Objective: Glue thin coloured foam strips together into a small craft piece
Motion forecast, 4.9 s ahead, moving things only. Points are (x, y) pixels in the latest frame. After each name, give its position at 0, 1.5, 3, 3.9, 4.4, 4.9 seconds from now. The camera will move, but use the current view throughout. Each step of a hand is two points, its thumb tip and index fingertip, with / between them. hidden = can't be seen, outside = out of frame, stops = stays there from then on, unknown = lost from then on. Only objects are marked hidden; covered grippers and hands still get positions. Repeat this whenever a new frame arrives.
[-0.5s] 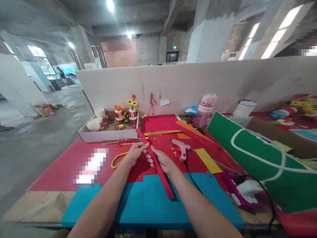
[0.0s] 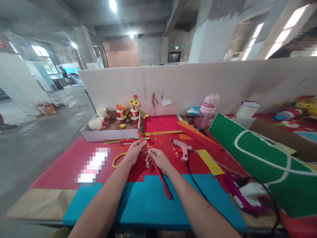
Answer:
red foam strip: (155, 163) (141, 152) (155, 179) (166, 181) (165, 179) (162, 178)
lime green foam strip: (122, 141) (122, 141) (122, 140) (143, 182) (166, 192) (154, 191)
left hand: (147, 141)/(146, 146) (129, 133)/(131, 134) (140, 132)/(141, 134) (159, 147)/(153, 151) (155, 146)/(153, 153) (158, 151)/(153, 155)
right hand: (146, 150)/(146, 154) (143, 155)/(144, 161) (151, 145)/(150, 150) (158, 142)/(158, 146) stops

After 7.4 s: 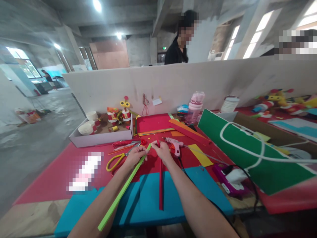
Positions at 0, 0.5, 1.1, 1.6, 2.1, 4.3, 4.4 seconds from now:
lime green foam strip: (127, 184) (127, 184) (127, 185) (127, 185) (127, 184) (145, 158) (148, 153)

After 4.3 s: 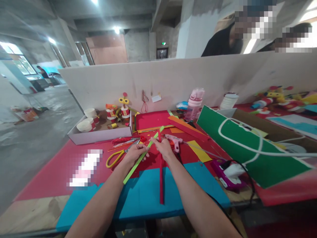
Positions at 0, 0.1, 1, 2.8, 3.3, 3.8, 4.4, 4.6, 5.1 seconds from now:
red foam strip: (161, 165) (160, 164) (162, 158) (162, 176) stops
lime green foam strip: (144, 154) (147, 150) (171, 132) (139, 176) (141, 177) (136, 177) stops
pink hot glue gun: (175, 141) (175, 141) (175, 141) (172, 142) (164, 142) (158, 143) stops
left hand: (150, 148)/(148, 151) (151, 148)/(148, 151) (148, 156)/(149, 161) (147, 143)/(147, 147) (147, 144)/(147, 148) (145, 145)/(144, 148) stops
right hand: (150, 138)/(152, 143) (153, 136)/(153, 141) (163, 130)/(162, 136) (170, 143)/(175, 146) (165, 144)/(166, 146) (159, 144)/(160, 147) (158, 144)/(159, 147) stops

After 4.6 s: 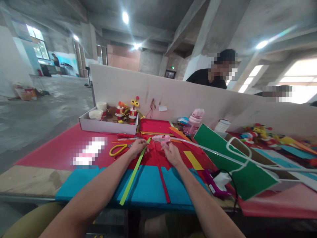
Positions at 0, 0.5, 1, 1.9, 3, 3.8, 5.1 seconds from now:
red foam strip: (161, 172) (161, 172) (161, 172) (161, 172) (166, 165) (164, 169) (166, 171)
pink hot glue gun: (163, 139) (164, 139) (163, 140) (167, 142) (170, 143) stops
right hand: (163, 143)/(162, 146) (163, 143)/(162, 144) (163, 143)/(162, 144) (167, 141)/(171, 143) (158, 138)/(151, 139) (153, 142)/(152, 144) (152, 141)/(154, 142)

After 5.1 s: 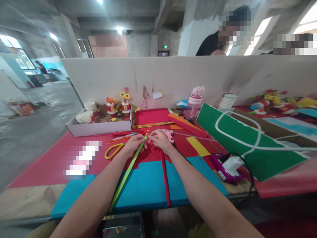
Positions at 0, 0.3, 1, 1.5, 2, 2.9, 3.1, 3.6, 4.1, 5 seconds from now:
red foam strip: (165, 168) (165, 168) (165, 170) (164, 169) (164, 171) (159, 156) (155, 149) (146, 134) (137, 121) (142, 128)
lime green foam strip: (128, 171) (128, 172) (128, 173) (129, 176) (134, 184) (165, 174) (167, 175) (170, 179) (164, 116) (172, 126)
left hand: (148, 140)/(145, 141) (148, 140)/(146, 142) (149, 140)/(147, 142) (148, 138)/(146, 141) (147, 141)/(145, 142) (145, 136)/(143, 136) (146, 137)/(144, 138) (146, 141)/(144, 142) (135, 130)/(133, 131) (147, 137)/(143, 139)
right hand: (147, 135)/(150, 136) (147, 135)/(149, 136) (148, 136)/(149, 137) (148, 137)/(149, 139) (145, 140)/(147, 142) (147, 135)/(148, 137) (147, 136)/(149, 139) (144, 143)/(147, 144) (149, 136)/(150, 134) (145, 139)/(147, 140)

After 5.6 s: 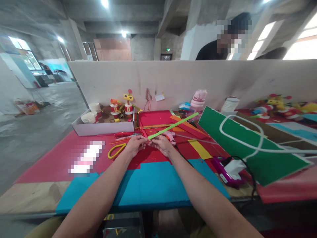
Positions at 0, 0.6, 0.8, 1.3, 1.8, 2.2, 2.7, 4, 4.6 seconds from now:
red foam strip: (143, 131) (143, 130) (143, 130) (143, 130) (145, 131) (145, 132) (145, 133) (153, 130) (154, 130)
lime green foam strip: (174, 126) (177, 125) (178, 126) (173, 123) (138, 117) (142, 157) (116, 134) (121, 131) (117, 130)

